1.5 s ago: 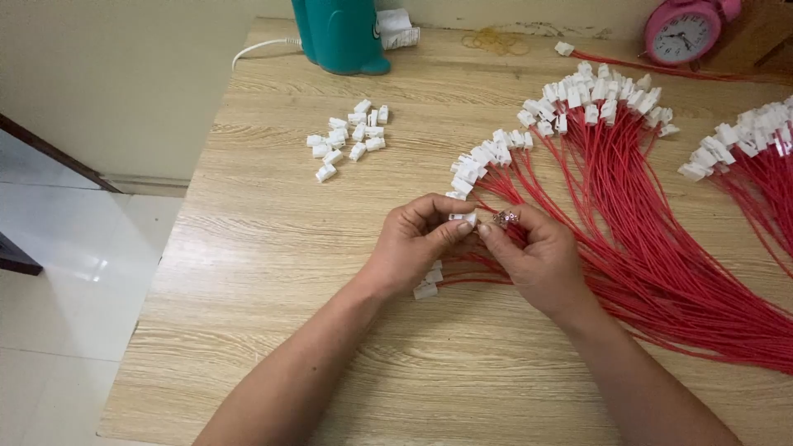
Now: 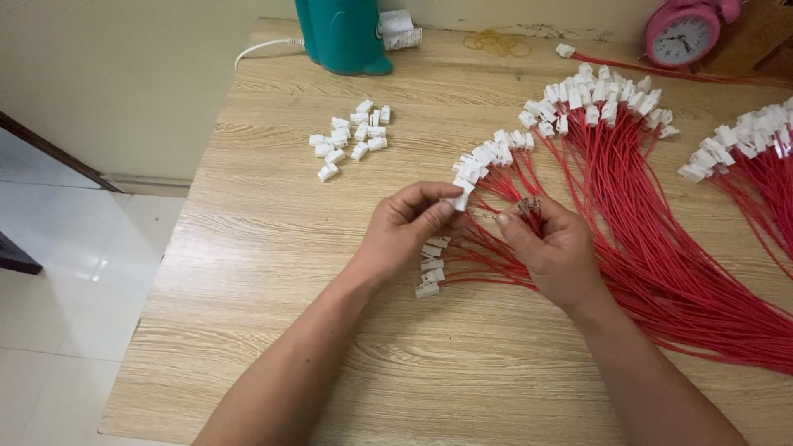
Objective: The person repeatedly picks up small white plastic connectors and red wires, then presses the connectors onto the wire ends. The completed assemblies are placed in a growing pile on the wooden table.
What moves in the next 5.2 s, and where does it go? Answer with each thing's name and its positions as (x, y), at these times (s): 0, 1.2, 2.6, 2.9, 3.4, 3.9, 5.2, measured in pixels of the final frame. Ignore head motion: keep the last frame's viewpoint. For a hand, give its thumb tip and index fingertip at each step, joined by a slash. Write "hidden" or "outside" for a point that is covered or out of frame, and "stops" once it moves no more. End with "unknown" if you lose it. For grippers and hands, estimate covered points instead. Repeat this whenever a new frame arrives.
small white plastic connector: (455, 203) (457, 203) (467, 213) stops
bunch of red wires with metal terminals: (533, 218) (526, 222) (524, 228) (524, 228) (519, 231) (526, 227) (526, 230)
left hand: (448, 206)/(459, 191) (449, 203)/(460, 193) (462, 212)/(470, 202) (464, 212)/(471, 202) (463, 210)/(470, 200) (460, 210)/(469, 199) (466, 224)/(471, 203)

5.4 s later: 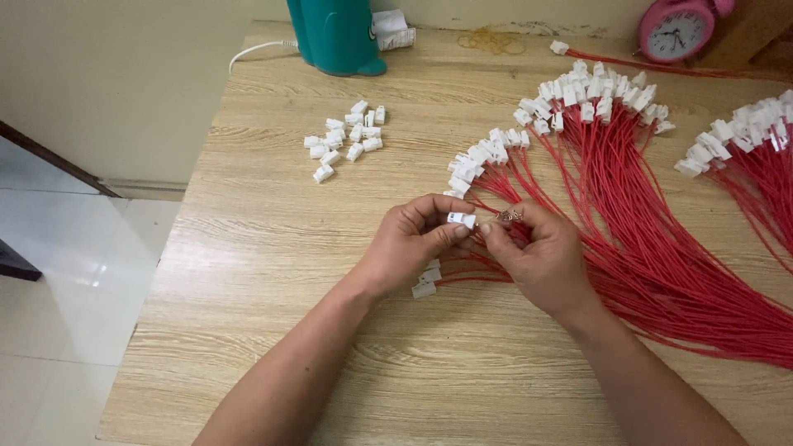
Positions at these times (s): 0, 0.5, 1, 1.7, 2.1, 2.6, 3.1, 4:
small white plastic connector: (461, 219) (457, 216) (457, 215) (460, 215) (459, 211) (462, 220) (450, 194) (458, 214)
bunch of red wires with metal terminals: (518, 229) (509, 231) (508, 229) (509, 231) (508, 230) (514, 229) (497, 215) (517, 244)
left hand: (466, 229)/(470, 209) (462, 223)/(467, 204) (461, 222)/(466, 204) (457, 215)/(468, 201) (457, 214)/(466, 200) (462, 220)/(474, 206) (452, 202)/(454, 182) (456, 219)/(459, 200)
right hand: (484, 223)/(495, 228) (478, 227)/(483, 232) (477, 223)/(483, 228) (485, 232)/(494, 230) (485, 232)/(491, 227) (488, 228)/(497, 224) (470, 209)/(478, 213) (477, 235)/(481, 237)

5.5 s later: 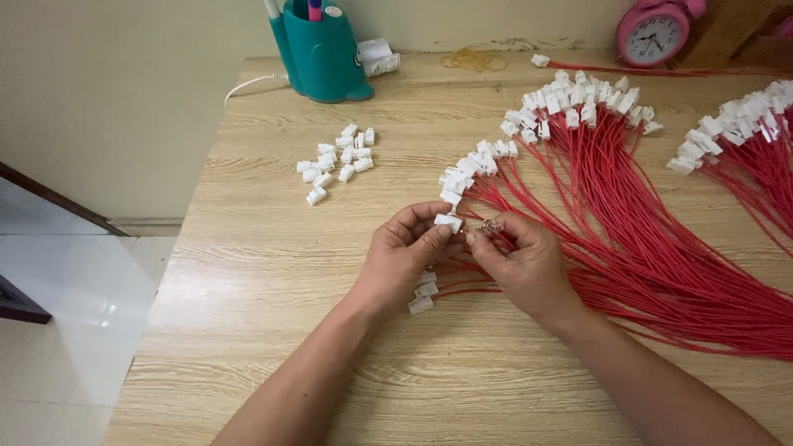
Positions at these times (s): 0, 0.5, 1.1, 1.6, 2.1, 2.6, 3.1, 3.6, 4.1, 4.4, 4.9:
left hand: (451, 229)/(452, 208) (444, 225)/(449, 208) (434, 221)/(442, 205) (435, 221)/(443, 205) (435, 221)/(440, 204) (442, 224)/(446, 206) (448, 230)/(452, 213) (446, 228)/(446, 209) (464, 238)/(462, 218) (455, 232)/(452, 211) (439, 225)/(436, 208)
right hand: (467, 233)/(474, 241) (470, 232)/(476, 238) (477, 232)/(482, 229) (476, 232)/(481, 229) (476, 229)/(479, 229) (475, 236)/(480, 239) (477, 236)/(482, 238) (465, 234)/(471, 231) (472, 236)/(475, 234) (468, 235)/(472, 233) (478, 221)/(485, 225)

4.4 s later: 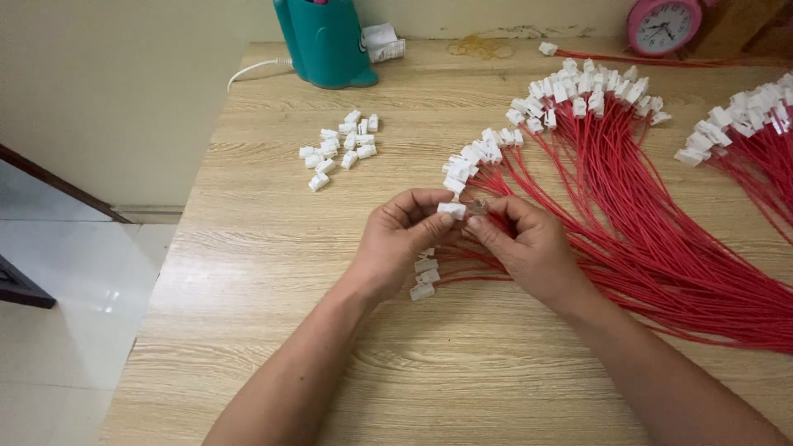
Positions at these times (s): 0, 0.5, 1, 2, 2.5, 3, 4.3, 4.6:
small white plastic connector: (318, 182) (318, 182) (318, 182) (318, 182) (318, 182) (318, 182) (446, 208) (445, 209)
left hand: (457, 218)/(455, 196) (441, 210)/(439, 193) (459, 216)/(459, 210) (456, 214)/(458, 212) (450, 212)/(455, 213) (433, 201)/(437, 201) (442, 216)/(445, 198) (440, 217)/(444, 198)
right hand: (470, 220)/(474, 219) (480, 207)/(487, 211) (462, 230)/(462, 226) (473, 219)/(475, 225) (475, 225)/(480, 219) (482, 220)/(483, 221) stops

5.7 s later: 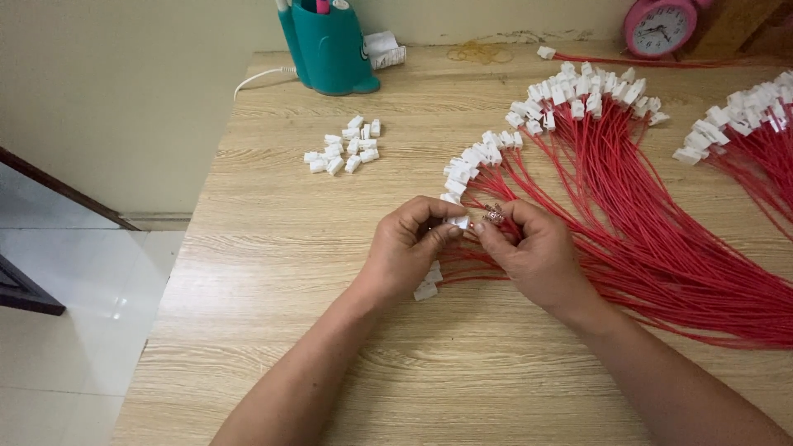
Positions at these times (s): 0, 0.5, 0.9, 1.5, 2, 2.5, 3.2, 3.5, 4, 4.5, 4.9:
small white plastic connector: (458, 223) (452, 220) (454, 223) (455, 221) (457, 220) (465, 196) stops
bunch of red wires with metal terminals: (507, 227) (502, 226) (501, 228) (500, 228) (501, 226) (510, 197) stops
left hand: (460, 229)/(463, 212) (457, 228)/(459, 202) (460, 230)/(462, 210) (460, 229)/(462, 210) (461, 226)/(462, 209) (465, 199)/(467, 183) (457, 194)/(463, 175) (462, 199)/(465, 182) stops
right hand: (480, 226)/(485, 228) (480, 229)/(485, 232) (478, 230)/(481, 233) (475, 227)/(480, 234) (476, 228)/(484, 230) (480, 203)/(482, 202) (481, 195)/(485, 197) (484, 198)/(486, 199) stops

